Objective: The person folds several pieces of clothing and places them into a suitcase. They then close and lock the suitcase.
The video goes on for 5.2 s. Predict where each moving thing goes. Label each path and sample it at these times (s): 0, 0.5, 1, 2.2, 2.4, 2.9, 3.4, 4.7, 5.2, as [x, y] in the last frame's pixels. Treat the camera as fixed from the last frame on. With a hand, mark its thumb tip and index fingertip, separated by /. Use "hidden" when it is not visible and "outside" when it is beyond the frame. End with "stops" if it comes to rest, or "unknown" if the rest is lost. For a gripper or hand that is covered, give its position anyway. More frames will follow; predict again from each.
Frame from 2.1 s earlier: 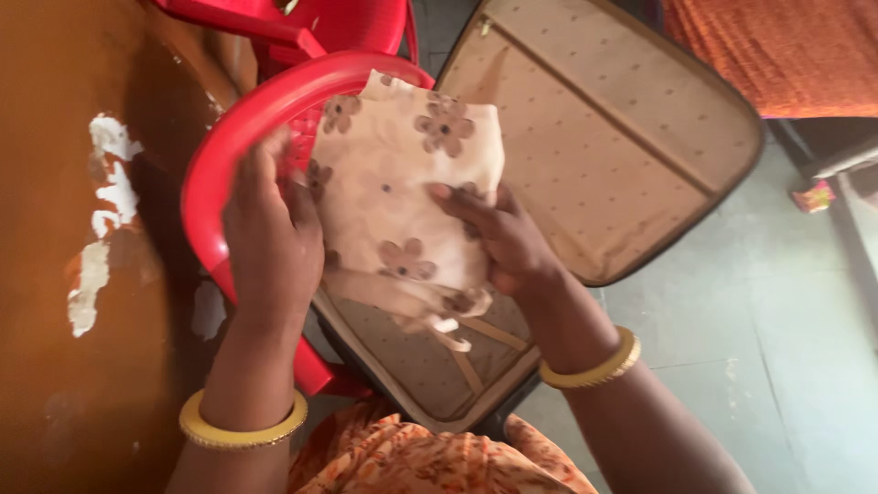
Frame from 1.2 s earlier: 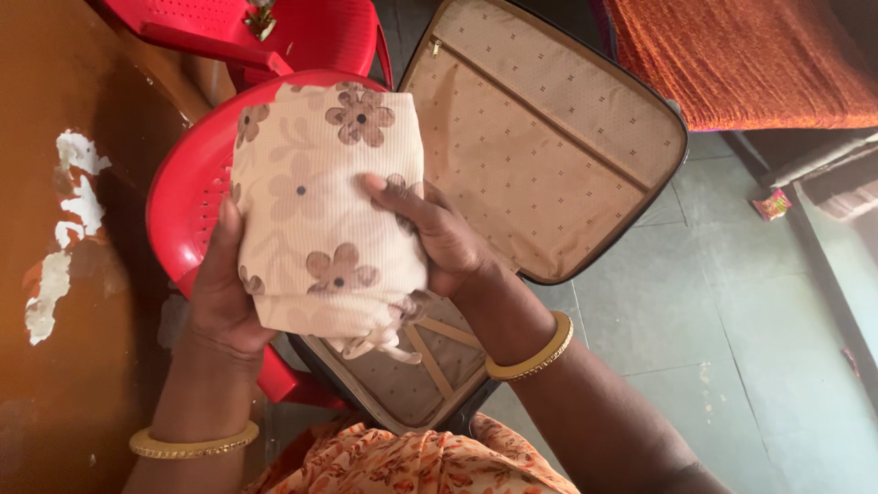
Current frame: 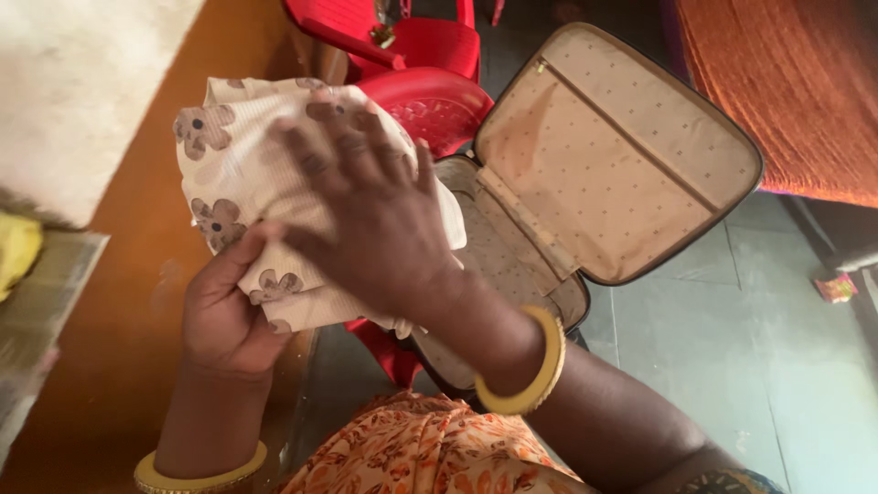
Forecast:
folded cream garment with brown flowers: [302, 203] [78, 378] outside outside outside outside outside outside outside
left hand: [251, 227]/[286, 192] [71, 362]/[100, 330] outside outside outside outside outside outside outside
right hand: [273, 232]/[289, 120] [128, 377]/[89, 260] outside outside outside outside outside outside outside

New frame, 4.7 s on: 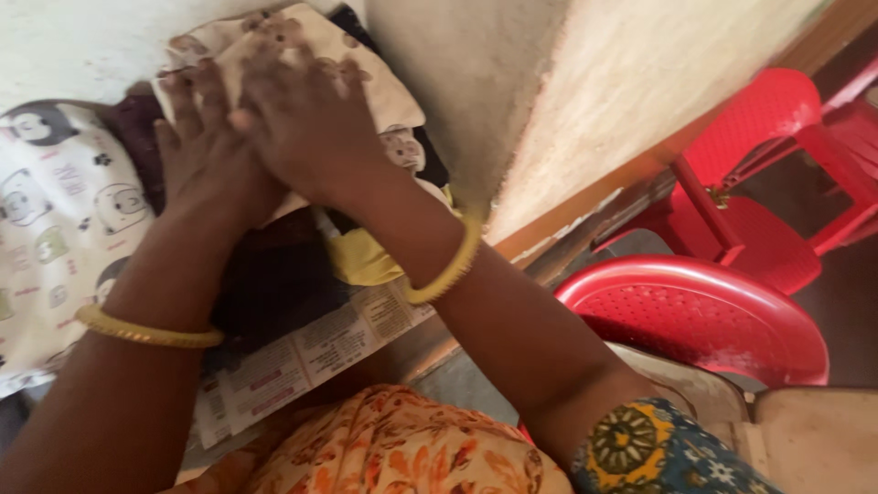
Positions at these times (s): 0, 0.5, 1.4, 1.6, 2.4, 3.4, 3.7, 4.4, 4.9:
left hand: [307, 145]/[257, 65] [254, 135]/[189, 74] [302, 107]/[272, 51] [293, 101]/[258, 36] [328, 176]/[274, 75] [250, 74]/[250, 48] [270, 85]/[259, 47] [310, 154]/[241, 67] [276, 126]/[219, 82]
right hand: [242, 116]/[257, 55] [304, 99]/[326, 43] [317, 106]/[328, 53] [316, 105]/[329, 54] [224, 124]/[237, 76] [295, 107]/[290, 63] [305, 116]/[298, 71] [207, 124]/[228, 84] [278, 93]/[302, 44]

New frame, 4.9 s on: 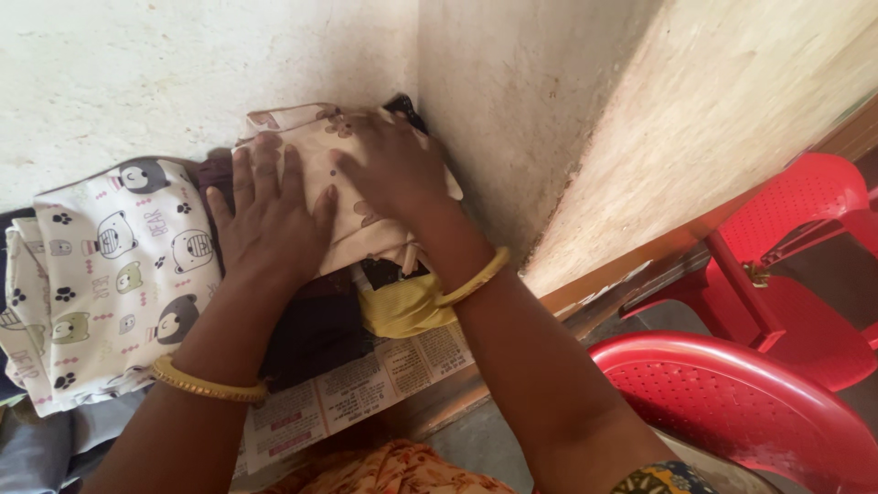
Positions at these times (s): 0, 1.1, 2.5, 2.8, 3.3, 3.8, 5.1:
left hand: [331, 187]/[288, 147] [344, 195]/[306, 147] [167, 290]/[157, 263] [168, 303]/[167, 297] [124, 283]/[84, 244] [31, 306]/outside outside
right hand: [335, 158]/[362, 116] [342, 185]/[350, 134] [168, 234]/[168, 201] [188, 258]/[169, 205] [145, 276]/[122, 238] outside/[6, 246] outside

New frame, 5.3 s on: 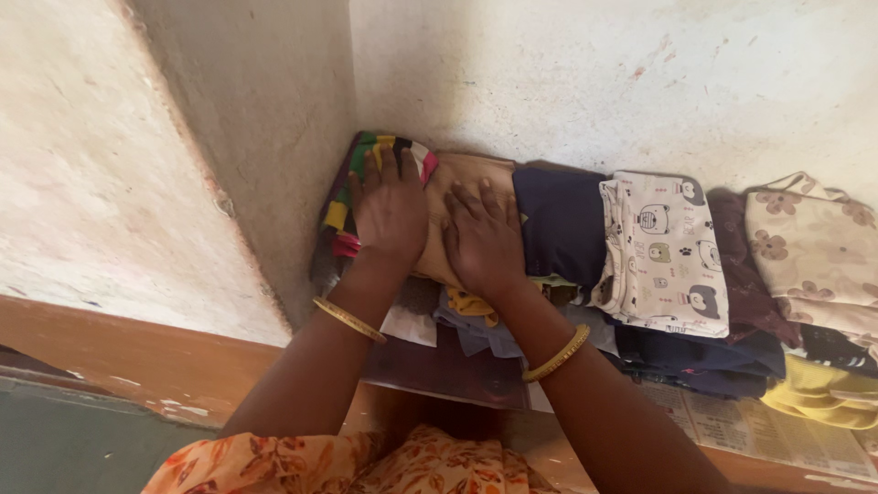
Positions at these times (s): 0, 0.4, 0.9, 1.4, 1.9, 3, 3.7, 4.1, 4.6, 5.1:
left hand: [415, 184]/[402, 148] [441, 187]/[416, 153] [520, 245]/[502, 186] [500, 217]/[488, 184] [506, 239]/[504, 181] [591, 281]/[608, 222] [554, 245]/[580, 203] [590, 274]/[600, 216] [706, 316]/[702, 254] [712, 314]/[707, 241]
right hand: [446, 224]/[449, 196] [446, 221]/[447, 192] [513, 215]/[514, 181] [518, 223]/[522, 188] [505, 245]/[509, 189] [662, 242]/[676, 204] [611, 246]/[614, 206] [631, 243]/[632, 212] [706, 269]/[722, 231] [689, 264]/[712, 230]

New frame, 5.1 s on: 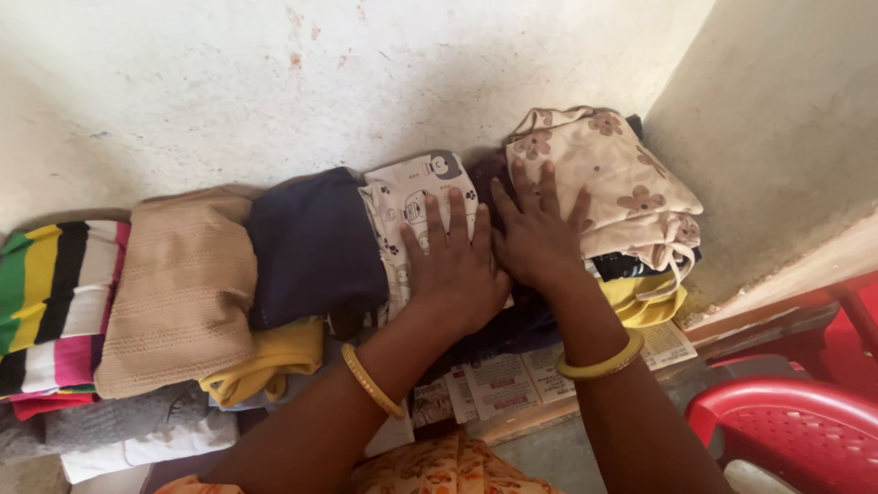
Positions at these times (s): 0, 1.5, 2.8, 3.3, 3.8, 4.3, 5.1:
folded cream garment with brown flowers: [606, 181] [610, 163] [544, 190] stops
left hand: [508, 274]/[483, 200] [592, 129]/[588, 137] [548, 199]/[525, 147] [532, 162]/[528, 127] [530, 200]/[504, 150] [521, 217]/[498, 161] [459, 225]/[431, 181]
right hand: [487, 223]/[497, 180] [646, 131]/[637, 130] [539, 176]/[540, 140] [537, 160]/[533, 122] [548, 174]/[570, 145] [546, 185]/[562, 152] [499, 190]/[518, 149]

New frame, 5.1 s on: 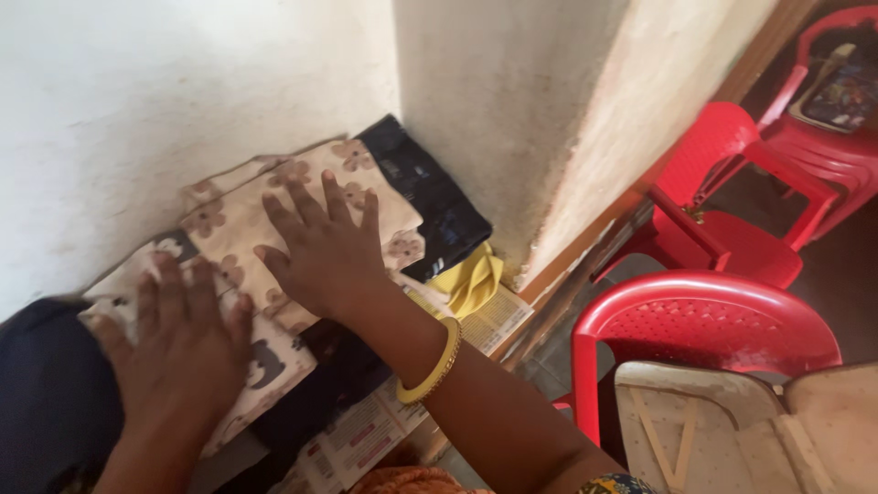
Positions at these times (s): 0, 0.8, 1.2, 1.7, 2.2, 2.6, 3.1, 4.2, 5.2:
left hand: [240, 297]/[197, 258] [102, 373]/[58, 330] [140, 392]/[94, 331] [165, 450]/[90, 391] outside outside outside [94, 465]/[27, 425] outside
right hand: [266, 244]/[277, 191] [143, 363]/[134, 314] [142, 361]/[130, 308] [47, 422]/[69, 342] outside outside outside [198, 468]/[201, 406] outside

